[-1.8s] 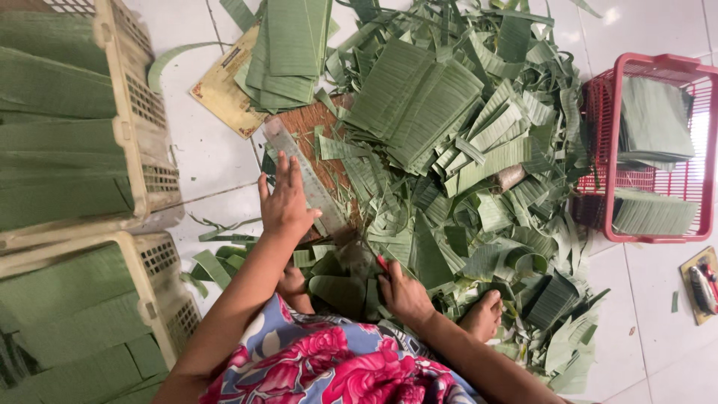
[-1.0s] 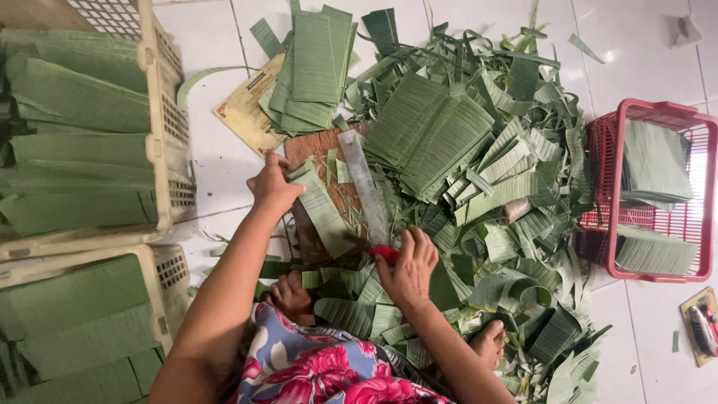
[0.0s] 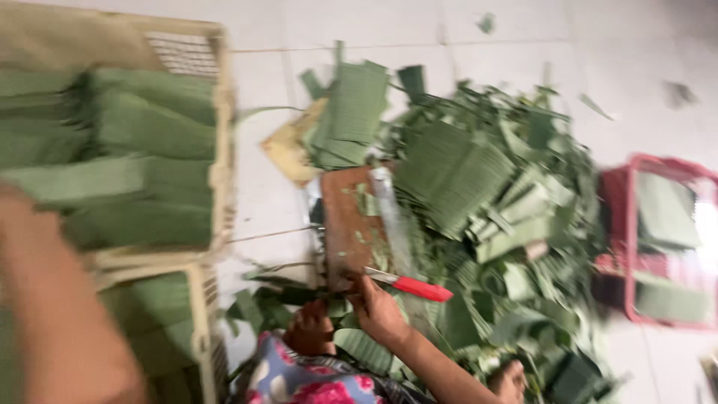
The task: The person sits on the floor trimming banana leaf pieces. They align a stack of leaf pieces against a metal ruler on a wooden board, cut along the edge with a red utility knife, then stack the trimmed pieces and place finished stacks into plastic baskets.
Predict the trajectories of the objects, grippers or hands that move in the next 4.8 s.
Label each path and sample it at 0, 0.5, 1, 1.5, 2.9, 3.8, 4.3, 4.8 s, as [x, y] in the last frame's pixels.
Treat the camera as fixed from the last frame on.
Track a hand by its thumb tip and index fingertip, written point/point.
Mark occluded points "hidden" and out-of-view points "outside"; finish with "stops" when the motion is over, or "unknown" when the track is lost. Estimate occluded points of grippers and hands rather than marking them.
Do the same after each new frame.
red utility knife: [413, 287] [413, 287] [413, 287] [413, 287] [413, 287] [376, 261] [436, 261] [457, 266]
stack of trimmed banana leaf strips: [76, 182] hidden hidden hidden [106, 158] stops
thick bundle of banana leaf pieces: [510, 211] [510, 211] [504, 195] [514, 195] [391, 192] [301, 247] [305, 252] [318, 256]
left hand: [6, 145]/outside [320, 167]/[316, 143] [351, 213]/[354, 200] [339, 219]/[341, 205] [304, 236]/[303, 225] [292, 219]/[337, 219] [288, 224]/[329, 219] [288, 236]/[331, 236]
right hand: [351, 294]/[353, 281] [507, 213]/[513, 203] [503, 207]/[485, 174] [510, 221]/[502, 195] [415, 229]/[419, 200] [367, 260]/[379, 239] [433, 272]/[441, 253] [340, 255]/[355, 215]

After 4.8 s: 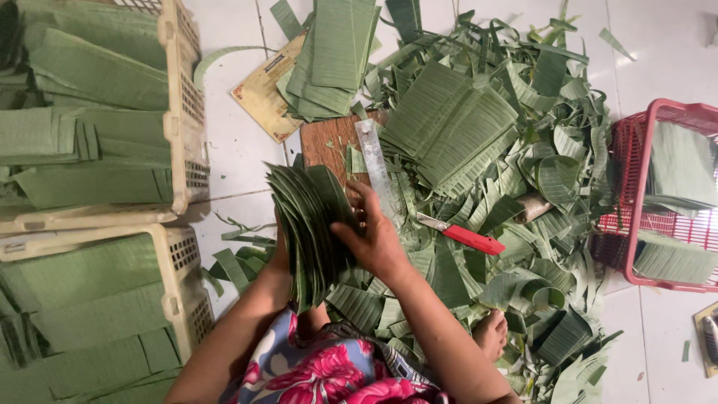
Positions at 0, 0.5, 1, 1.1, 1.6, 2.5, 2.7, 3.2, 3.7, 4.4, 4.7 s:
thick bundle of banana leaf pieces: [311, 233] [297, 235] [293, 236] [293, 235] [290, 233] [280, 230] [282, 233] stops
left hand: [281, 206]/[327, 204] [282, 199]/[307, 198] [276, 204]/[303, 200] [275, 201]/[302, 198] [268, 199]/[295, 193] [251, 197]/[283, 186] [259, 198]/[287, 190] [265, 201]/[294, 191] [270, 198]/[298, 189] [265, 201]/[293, 191] [266, 202]/[293, 192]
right hand: [336, 228]/[352, 185] [348, 221]/[348, 201] [321, 233]/[328, 220] [330, 227]/[331, 218] [345, 212]/[354, 190] [335, 171]/[339, 167] [319, 219]/[321, 202] [339, 220]/[357, 194] [318, 239]/[338, 198] [320, 231]/[329, 195] [320, 231]/[327, 211]

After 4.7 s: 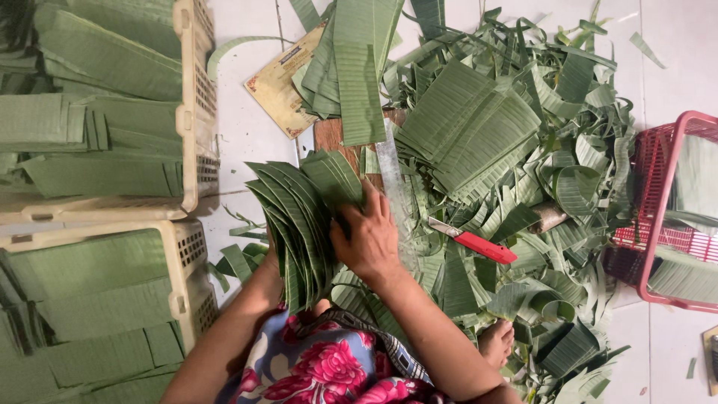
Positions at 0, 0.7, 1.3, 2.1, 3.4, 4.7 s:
single banana leaf strip: hidden hidden hidden hidden [338, 129] [355, 104]
left hand: [277, 193]/[306, 184] [290, 197]/[323, 193] [291, 198]/[322, 185] [277, 192]/[308, 186] [266, 191]/[288, 188] [289, 198]/[317, 192]
right hand: [333, 226]/[340, 206] [357, 246]/[361, 238] [342, 228]/[349, 202] [371, 251]/[376, 247] [370, 147]/[374, 142] [326, 225]/[330, 212]

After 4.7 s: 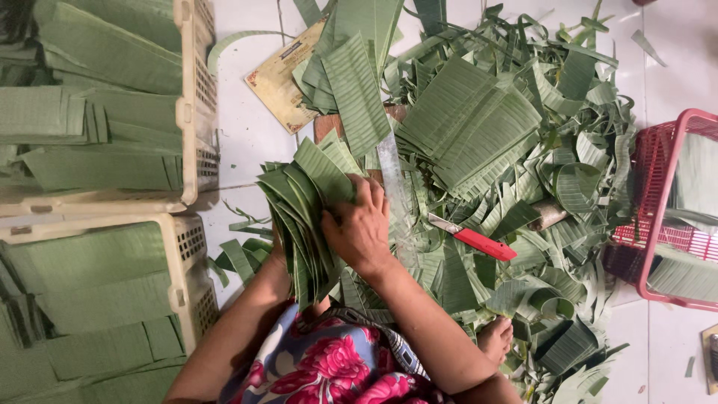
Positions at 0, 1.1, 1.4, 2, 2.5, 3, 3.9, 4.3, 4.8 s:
thick bundle of banana leaf pieces: [301, 230] [302, 230] [303, 231] [289, 224] [298, 228] [296, 230] [293, 230] [291, 229] [284, 225]
left hand: [289, 192]/[317, 187] [281, 192]/[311, 182] [285, 193]/[312, 182] [263, 182]/[288, 177] [279, 185]/[305, 188] [285, 194]/[309, 194] [279, 195]/[305, 184] [275, 194]/[301, 189] [269, 190]/[295, 196]
right hand: [326, 219]/[330, 206] [327, 244]/[340, 210] [332, 238]/[344, 198] [360, 283]/[382, 279] [336, 212]/[339, 190] [329, 222]/[331, 191] [313, 244]/[338, 200] [319, 234]/[341, 212] [370, 251]/[368, 233]

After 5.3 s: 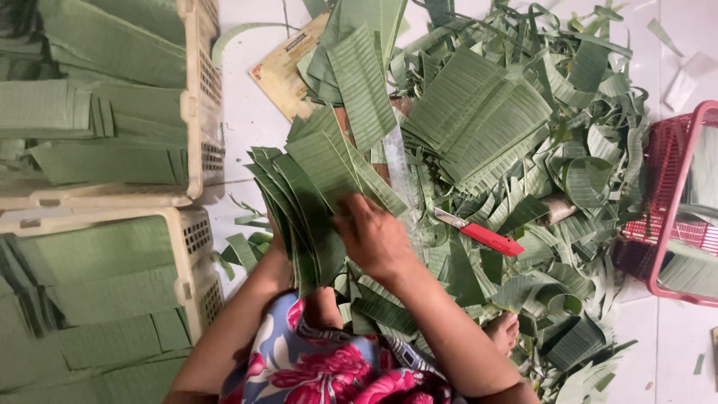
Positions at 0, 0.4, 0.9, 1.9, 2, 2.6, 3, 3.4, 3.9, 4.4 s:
left hand: [277, 186]/[308, 183] [276, 184]/[303, 183] [285, 191]/[320, 192] [288, 186]/[316, 177] [289, 186]/[312, 179] [275, 179]/[310, 164] [283, 183]/[315, 177] [287, 184]/[314, 191] [280, 185]/[314, 181] [285, 185]/[308, 185]
right hand: [330, 226]/[342, 202] [371, 234]/[370, 227] [338, 241]/[337, 196] [334, 229]/[336, 211] [341, 223]/[344, 211] [373, 242]/[381, 232] [326, 222]/[336, 189] [342, 227]/[342, 188] [315, 249]/[342, 182] [346, 227]/[353, 203]

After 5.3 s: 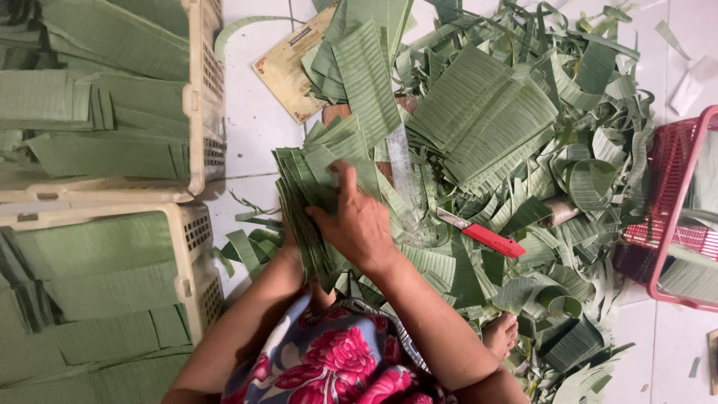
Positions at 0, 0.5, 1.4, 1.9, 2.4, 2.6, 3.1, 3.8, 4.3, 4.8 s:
thick bundle of banana leaf pieces: [306, 213] [298, 209] [300, 211] [301, 210] [298, 207] [294, 208] [295, 204] [315, 211] stops
left hand: [300, 188]/[331, 182] [277, 180]/[310, 171] [283, 183]/[320, 177] [274, 175]/[311, 166] [274, 183]/[308, 175] [269, 180]/[307, 171] [270, 183]/[310, 172] [293, 187]/[322, 182] [295, 187]/[324, 183] [289, 184]/[324, 176]
right hand: [315, 209]/[336, 167] [396, 267]/[387, 242] [321, 223]/[329, 201] [357, 224]/[363, 218] [317, 239]/[327, 198] [333, 225]/[329, 195] [302, 228]/[326, 192] [318, 169]/[319, 164] [330, 129]/[330, 128] [410, 98]/[411, 92]

